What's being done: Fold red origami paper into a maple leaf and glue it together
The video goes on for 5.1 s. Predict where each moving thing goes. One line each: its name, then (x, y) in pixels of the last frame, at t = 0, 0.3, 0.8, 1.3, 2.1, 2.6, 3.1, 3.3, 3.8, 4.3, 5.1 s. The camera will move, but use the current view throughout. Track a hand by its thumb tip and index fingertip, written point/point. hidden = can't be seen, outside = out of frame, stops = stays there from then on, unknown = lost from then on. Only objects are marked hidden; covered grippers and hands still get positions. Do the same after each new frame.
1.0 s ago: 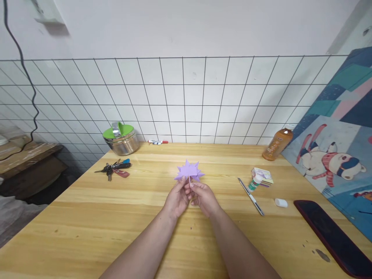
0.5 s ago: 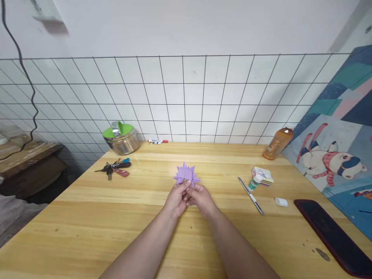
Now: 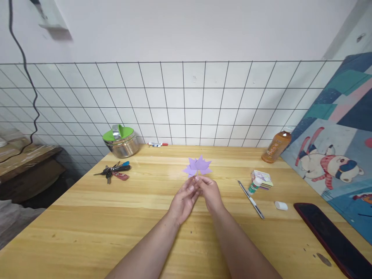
purple origami maple leaf: (198, 167) (194, 157) (192, 160) (190, 155) stops
stack of multicolored origami paper: (262, 179) (262, 179) (262, 179) (262, 179) (262, 179) (259, 179) (279, 181) (272, 186) (193, 223) (191, 213) (192, 216)
printed paper pack wrapper: (262, 177) (262, 177) (262, 177) (262, 177) (262, 177) (258, 177) (279, 180) (270, 184) (193, 224) (185, 222) (185, 225)
left hand: (192, 186)/(191, 179) (184, 183)/(183, 181) (192, 184)/(193, 183) (192, 183)/(193, 183) (191, 184)/(193, 183) (193, 184)/(195, 184) (192, 183)/(194, 185) (201, 189)/(204, 184) (194, 232)/(206, 217) (196, 244)/(197, 199) (196, 249)/(198, 200)
right hand: (194, 177)/(192, 179) (196, 166)/(194, 169) (195, 165)/(197, 167) (194, 162)/(195, 163) (200, 164)/(200, 167) (263, 188)/(260, 169) (273, 182)/(278, 177) (267, 191)/(268, 175) (198, 227)/(192, 207) (206, 216)/(200, 217) (207, 218)/(201, 224)

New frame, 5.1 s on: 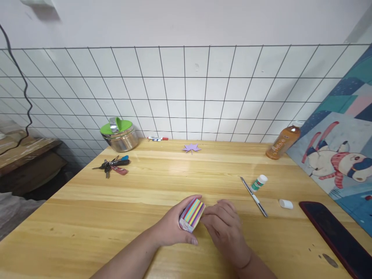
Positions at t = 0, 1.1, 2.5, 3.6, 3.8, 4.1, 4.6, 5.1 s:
stack of multicolored origami paper: (192, 214) (194, 224) (193, 218) (195, 229) (194, 227) (195, 226) (195, 229) (194, 226)
printed paper pack wrapper: (185, 223) (187, 231) (184, 224) (188, 232) (187, 231) stops
left hand: (196, 248)/(199, 197) (193, 261)/(206, 209) (194, 255)/(202, 203) (191, 270)/(208, 210) (191, 269)/(207, 210) (190, 266)/(207, 209) (192, 270)/(209, 209) (191, 265)/(207, 208)
right hand: (208, 216)/(202, 223) (212, 225)/(210, 235) (232, 198)/(231, 199) (209, 230)/(207, 238) (209, 229)/(207, 237) (209, 230)/(207, 236) (208, 237)/(210, 245) (209, 233)/(210, 240)

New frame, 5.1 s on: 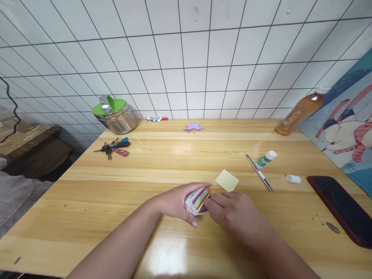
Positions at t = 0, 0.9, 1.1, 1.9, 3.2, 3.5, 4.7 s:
stack of multicolored origami paper: (197, 201) (197, 200) (197, 198) (195, 194) (196, 197) (192, 193) (201, 193)
printed paper pack wrapper: (190, 204) (189, 204) (188, 203) (187, 199) (192, 197) (194, 198) (199, 190)
pink paper sheet: hidden (216, 199) (233, 181) stops
left hand: (196, 234)/(210, 185) (196, 231)/(210, 186) (195, 229)/(210, 186) (196, 223)/(207, 182) (196, 225)/(206, 185) (193, 193)/(205, 184) (198, 193)/(211, 190)
right hand: (213, 207)/(214, 213) (229, 194)/(221, 195) (241, 174)/(240, 177) (225, 191)/(219, 192) (205, 207)/(200, 205) (201, 206)/(197, 178) (200, 206)/(199, 171)

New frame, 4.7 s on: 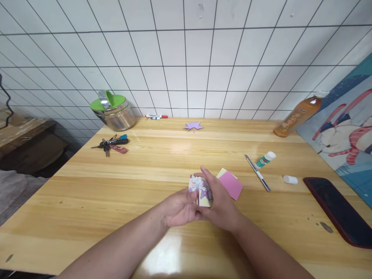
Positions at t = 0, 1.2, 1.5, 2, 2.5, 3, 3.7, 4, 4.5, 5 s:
stack of multicolored origami paper: (201, 191) (194, 191) (195, 191) (194, 198) (194, 200) (195, 201) (193, 197) (193, 199) stops
printed paper pack wrapper: (199, 188) (189, 202) (189, 201) (192, 200) (194, 201) (193, 202) (189, 200) stops
bright yellow paper sheets: hidden hidden hidden hidden hidden hidden (206, 202) (207, 201) (231, 186) (231, 184)
left hand: (198, 191)/(211, 189) (198, 221)/(202, 181) (195, 219)/(203, 183) (195, 223)/(206, 185) (194, 228)/(208, 186) (194, 226)/(206, 192) (191, 220)/(204, 188) (191, 226)/(205, 195) (189, 218)/(203, 190) (190, 222)/(202, 191)
right hand: (199, 205)/(200, 170) (211, 210)/(202, 191) (209, 199)/(199, 195) (207, 204)/(203, 207) (208, 208)/(207, 213) (208, 206)/(208, 210) (220, 197)/(215, 202) (218, 197)/(212, 197) (238, 179)/(233, 177) (238, 177)/(235, 170)

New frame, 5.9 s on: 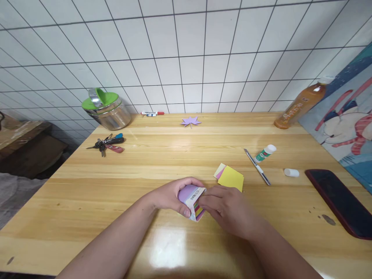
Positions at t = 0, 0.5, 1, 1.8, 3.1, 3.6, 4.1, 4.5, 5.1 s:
stack of multicolored origami paper: (192, 201) (193, 201) (195, 190) (196, 183) (204, 188) (221, 179) (218, 181) (210, 190) (200, 195)
printed paper pack wrapper: (194, 201) (195, 201) (199, 195) (195, 191) (195, 201) (189, 186) (150, 149) (125, 156) (125, 156)
left hand: (190, 221)/(203, 189) (189, 221)/(204, 185) (189, 193)/(198, 171) (203, 196)/(205, 179) (201, 209)/(202, 173) (190, 188)/(193, 176) (158, 158)/(153, 144) (191, 191)/(192, 161) (203, 201)/(210, 184)
right hand: (205, 204)/(204, 212) (207, 203)/(203, 206) (206, 196)/(199, 186) (208, 182)/(210, 184) (203, 193)/(200, 180) (224, 171)/(220, 167) (222, 172)/(216, 169) (212, 190)/(210, 183) (207, 184)/(208, 168)

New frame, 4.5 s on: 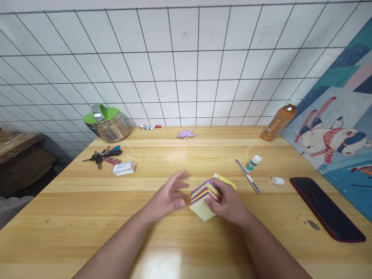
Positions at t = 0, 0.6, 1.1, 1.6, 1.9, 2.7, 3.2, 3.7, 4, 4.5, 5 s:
stack of multicolored origami paper: (205, 199) (195, 204) (191, 198) (180, 186) (180, 185) (181, 186) (186, 193) (189, 202) (189, 201) (189, 196) (187, 195)
bright yellow paper sheets: (227, 183) (227, 183) (227, 183) (227, 183) (222, 189) (220, 182) (217, 177) stops
left hand: (187, 199)/(188, 172) (198, 210)/(205, 194) (196, 207)/(201, 193) (185, 190)/(188, 183) (184, 188)/(187, 182) (185, 190)/(188, 183) (191, 201)/(195, 190) (193, 213)/(201, 200) (192, 212)/(199, 197) (192, 205)/(198, 186) (192, 204)/(199, 186)
right hand: (207, 199)/(205, 192) (202, 193)/(203, 178) (203, 189)/(204, 192) (255, 168)/(242, 171) (224, 201)/(221, 172) (226, 192)/(221, 178) (213, 184)/(214, 187) (204, 194)/(205, 200) (203, 192)/(205, 200) (210, 187)/(209, 192) (206, 187)/(209, 190)

